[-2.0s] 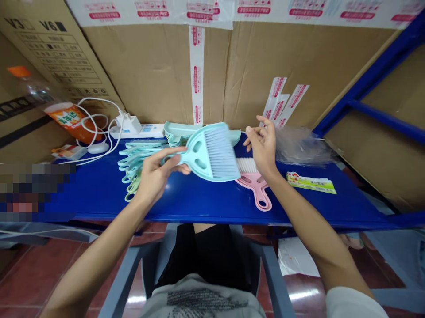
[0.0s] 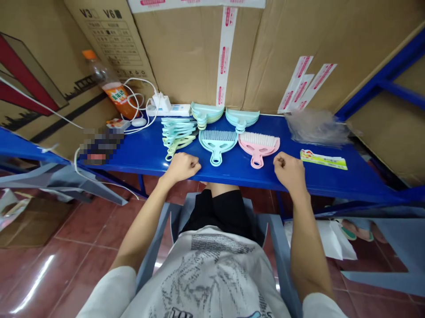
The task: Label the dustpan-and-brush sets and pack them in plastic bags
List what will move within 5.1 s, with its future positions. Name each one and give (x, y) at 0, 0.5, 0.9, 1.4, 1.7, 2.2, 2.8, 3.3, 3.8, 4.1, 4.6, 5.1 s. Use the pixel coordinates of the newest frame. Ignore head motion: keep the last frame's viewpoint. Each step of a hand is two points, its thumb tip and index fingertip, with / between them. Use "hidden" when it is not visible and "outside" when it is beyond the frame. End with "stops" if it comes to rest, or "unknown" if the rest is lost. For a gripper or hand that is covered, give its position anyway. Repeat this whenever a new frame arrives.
yellow-green paper label: hidden hidden hidden hidden hidden hidden hidden hidden (321, 159) (322, 158) (311, 141) (247, 144)
left hand: (196, 164)/(188, 168) (194, 165)/(187, 171) (196, 163)/(189, 170) (195, 162)/(190, 170) (195, 163)/(189, 170) (195, 162)/(189, 169) (195, 162)/(189, 169) (195, 163)/(189, 170) (195, 163)/(191, 171) (195, 162)/(191, 170) (210, 156)/(207, 156) (207, 163)/(200, 166)
right hand: (278, 164)/(274, 165) (277, 164)/(272, 167) (277, 164)/(273, 166) (277, 165)/(273, 167) (277, 165)/(272, 167) (277, 165)/(273, 167) (277, 165)/(273, 167) (307, 158)/(316, 153) (304, 160)/(305, 159) (308, 161)/(310, 159) (322, 148)/(318, 148) (256, 143)/(255, 139)

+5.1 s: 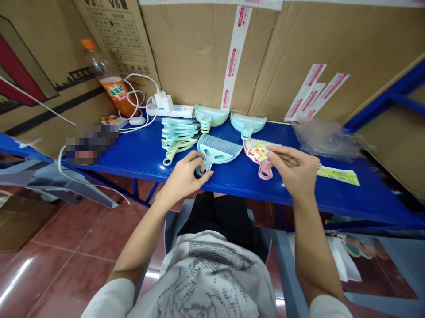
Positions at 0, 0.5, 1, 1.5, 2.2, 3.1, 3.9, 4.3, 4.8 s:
yellow-green paper label: (259, 153) (227, 144) (233, 155) (228, 155) stops
left hand: (210, 171)/(202, 174) (192, 159)/(198, 163) (195, 156)/(202, 160) (196, 156)/(203, 160) (195, 155)/(202, 160) (195, 156)/(202, 160) (206, 162)/(215, 161) (228, 175)/(232, 168) (227, 171)/(231, 159)
right hand: (268, 152)/(267, 147) (232, 156)/(236, 152) (239, 156)/(236, 158) (239, 166)/(223, 160) (241, 170)/(219, 164) (238, 171)/(222, 166) (277, 183)/(253, 173) (272, 188)/(252, 173) unknown

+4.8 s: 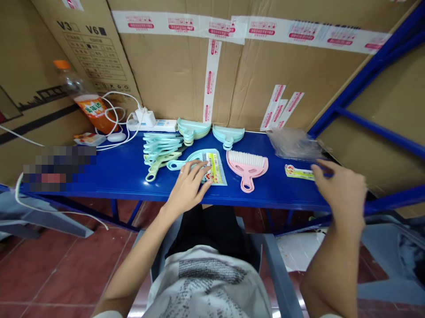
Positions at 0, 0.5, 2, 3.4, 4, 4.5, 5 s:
yellow-green paper label: (300, 173) (292, 168) (245, 159) stops
left hand: (210, 182)/(212, 169) (205, 175)/(207, 168) (195, 173)/(200, 173) (182, 121)/(186, 125) (196, 128)/(188, 136) (192, 125)/(183, 132) (188, 120)/(176, 129)

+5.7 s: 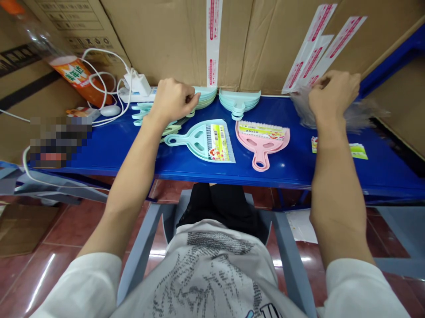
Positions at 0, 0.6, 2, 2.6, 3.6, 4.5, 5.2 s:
clear plastic bag: hidden (327, 111) (333, 107) (332, 103) (282, 130) (226, 229) (190, 151)
left hand: (199, 94)/(187, 105) (197, 95)/(188, 105) (195, 92)/(185, 104) (195, 93)/(184, 104) (211, 132)/(208, 114) (215, 239)/(220, 214) (100, 116)/(143, 109)

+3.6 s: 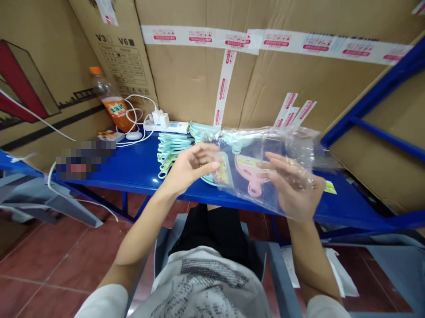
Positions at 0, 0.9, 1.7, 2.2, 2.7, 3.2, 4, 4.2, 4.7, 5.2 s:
pink dustpan-and-brush set: (255, 172) (255, 172) (255, 172) (255, 172) (256, 180) (258, 182) (264, 199) (264, 197) (260, 170) (263, 181)
yellow-green paper label: (252, 163) (252, 163) (252, 163) (254, 165) (258, 174) (263, 179) (269, 193) (269, 191) (273, 170) (275, 179)
clear plastic bag: (266, 168) (221, 255) (209, 175) (198, 174) (200, 176) (224, 231) (232, 242) (232, 238) (209, 184) (204, 173)
left hand: (223, 164)/(220, 152) (211, 264)/(216, 239) (170, 152)/(184, 147) (187, 167)/(181, 158) (188, 167)/(184, 162) (215, 207)/(223, 184) (226, 211)/(230, 196) (228, 207)/(230, 195) (197, 170)/(190, 154) (190, 166)/(180, 144)
right hand: (268, 174)/(272, 161) (236, 272)/(230, 230) (241, 192)/(234, 194) (256, 162)/(254, 156) (255, 182)/(265, 174) (267, 179)/(279, 186) (283, 193)/(280, 194) (279, 185)/(273, 191) (272, 176)/(269, 166) (272, 184)/(274, 170)

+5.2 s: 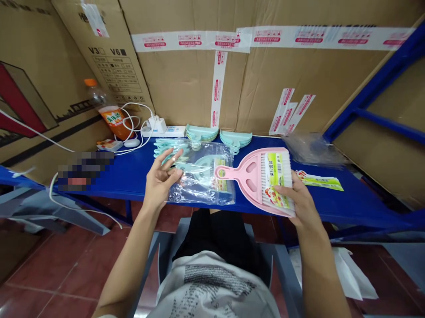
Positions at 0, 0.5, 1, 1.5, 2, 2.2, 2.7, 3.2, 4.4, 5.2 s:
pink dustpan-and-brush set: (262, 181) (235, 186) (229, 187) (230, 185) (230, 184) (229, 184) (231, 186) (236, 195) (241, 195) (229, 189)
yellow-green paper label: (274, 179) (249, 186) (243, 189) (247, 187) (246, 187) (246, 187) (247, 190) (249, 195) (250, 195) (238, 190)
clear plastic bag: (199, 177) (211, 186) (210, 186) (208, 183) (207, 181) (210, 183) (208, 186) (209, 198) (214, 197) (251, 189)
left hand: (184, 170)/(174, 149) (201, 181)/(193, 156) (203, 184)/(191, 158) (200, 183)/(197, 169) (194, 178)/(175, 160) (202, 184)/(184, 157) (196, 181)/(200, 170) (202, 181)/(210, 176) (204, 179)/(208, 183) (193, 175)/(201, 176)
right hand: (270, 184)/(273, 170) (244, 193)/(249, 178) (241, 196)/(257, 166) (241, 194)/(241, 175) (239, 194)/(242, 174) (239, 195)/(241, 175) (240, 199)/(241, 178) (250, 191)/(242, 176) (255, 189)/(249, 187) (266, 186)/(261, 189)

